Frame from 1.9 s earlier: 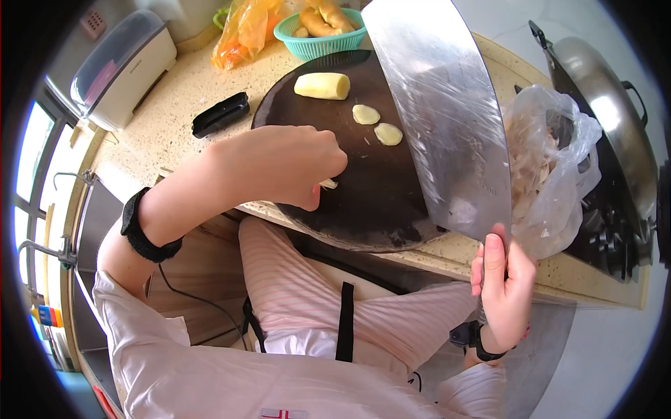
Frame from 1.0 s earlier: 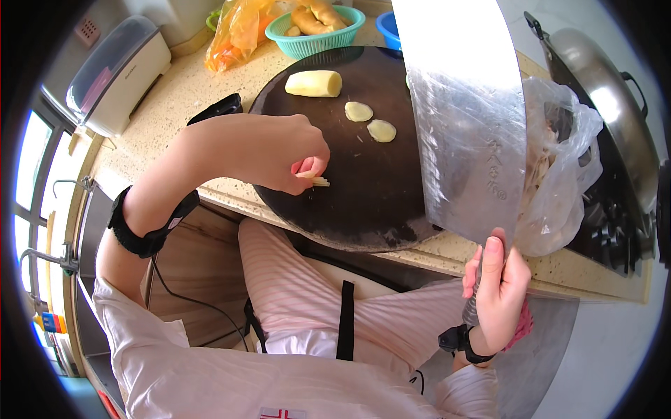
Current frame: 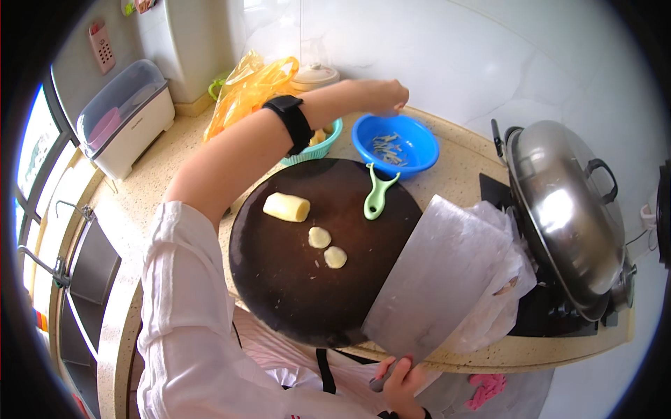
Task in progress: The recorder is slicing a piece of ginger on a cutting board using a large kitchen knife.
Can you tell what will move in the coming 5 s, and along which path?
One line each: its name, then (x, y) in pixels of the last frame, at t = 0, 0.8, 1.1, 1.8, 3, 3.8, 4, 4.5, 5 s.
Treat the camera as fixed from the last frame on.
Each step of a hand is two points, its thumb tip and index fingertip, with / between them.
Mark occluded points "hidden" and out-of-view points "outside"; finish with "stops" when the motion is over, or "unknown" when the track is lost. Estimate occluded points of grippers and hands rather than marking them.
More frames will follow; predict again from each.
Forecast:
large steel cleaver: (430, 285) (427, 297) (430, 293) (444, 269) (360, 264) (343, 267) (334, 266) (321, 264) (322, 264)
thin ginger slice: (319, 237) (319, 237) (319, 237) (325, 235) (278, 276) stops
left hand: (399, 118)/(394, 110) (403, 128)/(401, 120) (404, 131)/(398, 119) (313, 246)/(326, 230) (287, 291)/(269, 258) (286, 307)/(283, 285) (289, 313)/(285, 286) (292, 314)/(291, 283) (293, 315)/(291, 284)
right hand: (395, 357)/(394, 369) (391, 365)/(377, 381) (388, 362)/(378, 365) (415, 347)/(403, 353) (411, 345)/(408, 358) (398, 346)/(404, 361) (389, 340)/(397, 356) (371, 333)/(382, 346) (372, 334)/(383, 351)

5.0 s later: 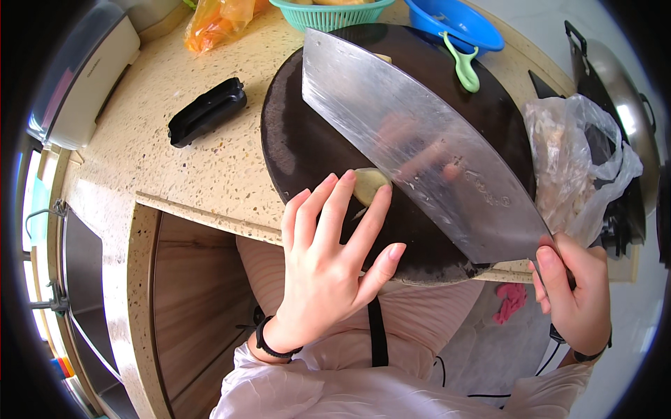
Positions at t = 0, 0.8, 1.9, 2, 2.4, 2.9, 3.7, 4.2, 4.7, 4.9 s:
large steel cleaver: (430, 155) (425, 157) (448, 137) (446, 139) (449, 141) (446, 149) (429, 155) (430, 147) (427, 153) (427, 155)
thin ginger slice: (370, 185) (374, 188) (387, 178) (388, 176) (394, 176) (392, 181) (387, 182) (377, 172) stops
left hand: (394, 245)/(382, 194) (392, 245)/(384, 195) (394, 239)/(389, 192) (393, 239)/(390, 192) (393, 243)/(390, 193) (395, 246)/(390, 195) (394, 247)/(388, 195) (383, 236)/(385, 189) stops
right hand: (535, 250)/(541, 271) (531, 262)/(541, 275) (537, 238)/(533, 246) (540, 244)/(536, 254) (541, 259)/(543, 276) (534, 276)/(545, 260) (531, 274)/(539, 238) (546, 224)/(539, 214) (534, 235)/(532, 221) (530, 243)/(531, 221)

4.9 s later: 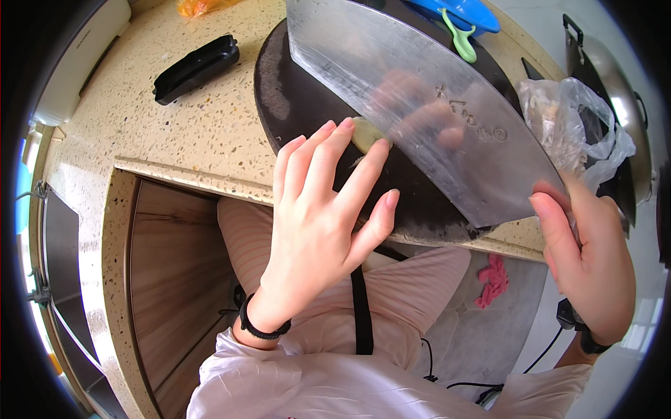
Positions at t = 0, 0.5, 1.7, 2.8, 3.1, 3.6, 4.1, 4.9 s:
large steel cleaver: (428, 110) (416, 114) (426, 105) (501, 110) (501, 111) (499, 114) (504, 115) (474, 95)
left hand: (379, 193)/(379, 144) (378, 195)/(378, 146) (381, 195)/(375, 149) (362, 147)/(384, 125) (344, 136)/(381, 118) (336, 133)/(370, 114) (326, 123)/(367, 111) (367, 205)/(357, 160)
right hand: (535, 200)/(532, 182) (520, 228)/(524, 194) (531, 190)/(529, 199) (541, 223)/(526, 225) (539, 222)/(526, 226) (529, 235)/(529, 226) (532, 237)/(535, 219) (533, 234)/(533, 245)

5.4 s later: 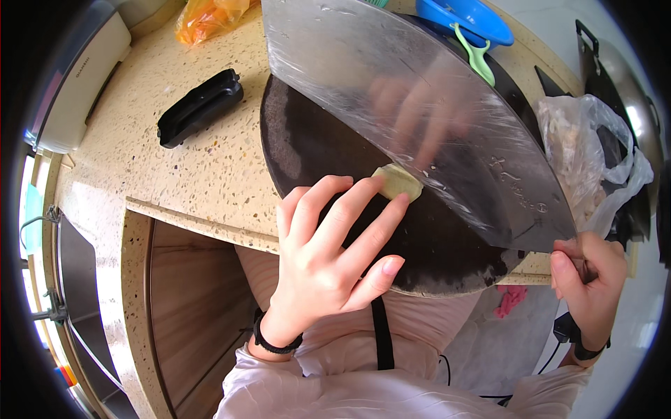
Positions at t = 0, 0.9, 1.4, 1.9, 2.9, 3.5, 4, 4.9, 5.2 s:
large steel cleaver: (432, 124) (403, 118) (397, 125) (388, 131) (394, 126) (393, 131) (392, 136) (391, 131) (387, 138)
left hand: (403, 260)/(392, 198) (404, 257)/(399, 204) (397, 254)/(398, 206) (394, 254)/(398, 206) (391, 254)/(395, 206) unknown
right hand: (547, 255)/(554, 255) (550, 237)/(559, 229) (546, 235)/(559, 228) (543, 236)/(561, 233) (536, 202)/(554, 195) (546, 225)/(560, 212) (540, 230)/(556, 210) (534, 212)/(546, 176) (542, 236)/(555, 188)

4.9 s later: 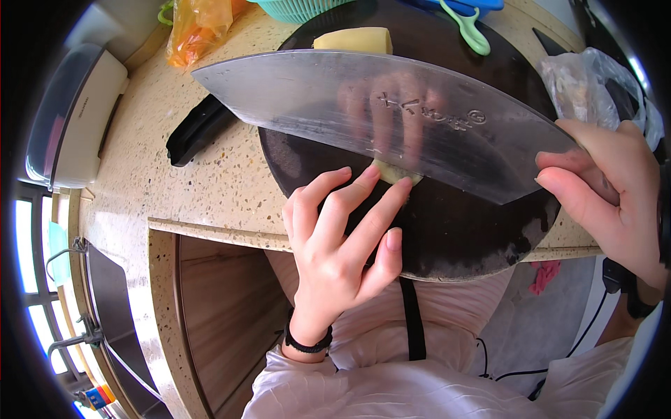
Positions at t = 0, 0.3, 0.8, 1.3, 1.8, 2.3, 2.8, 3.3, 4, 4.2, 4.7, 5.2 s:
large steel cleaver: (388, 115) (387, 123) (379, 146) (382, 122) (381, 126) (376, 141) (376, 129) (374, 134) (384, 138) (424, 107) (499, 77) (501, 82)
left hand: (395, 228)/(402, 183) (396, 230)/(402, 185) (396, 233)/(402, 188) (393, 231)/(397, 184) (392, 230)/(397, 185) (392, 233)/(395, 187) (386, 227)/(389, 182) (385, 226)/(388, 184) (378, 223)/(385, 182) (378, 217)/(383, 180) (366, 190)/(417, 148) (369, 186)/(392, 155)
right hand: (550, 181)/(558, 140) (563, 206)/(570, 152) (532, 246)/(547, 219) (527, 203)/(546, 192) (544, 234)/(543, 172) (529, 234)/(550, 224) (536, 201)/(547, 154) (535, 220)/(547, 194) (522, 219)/(549, 213) (556, 219)/(573, 228) (564, 214)/(564, 233) (554, 221)/(552, 212)

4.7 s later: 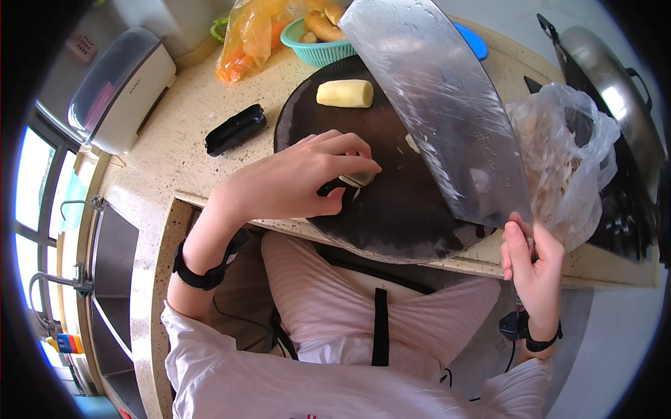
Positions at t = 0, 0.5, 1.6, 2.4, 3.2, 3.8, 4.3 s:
large steel cleaver: (446, 115) (449, 119) (466, 122) (482, 142) (517, 162) (520, 158) (521, 158)
thin ginger slice: (359, 177) (360, 179) hidden (395, 64) hidden hidden hidden
left hand: (337, 190)/(375, 165) (340, 188)/(360, 169) (337, 199)/(344, 181) (382, 61)/(382, 56) (196, 237)/(212, 254) (296, 347)/(306, 353) (296, 349)/(304, 354)
right hand: (503, 224)/(509, 245) (494, 231)/(499, 228) (471, 260)/(476, 254) (478, 256)/(472, 262) (482, 263)/(475, 274) (489, 256)/(480, 269) (495, 254)/(484, 266)

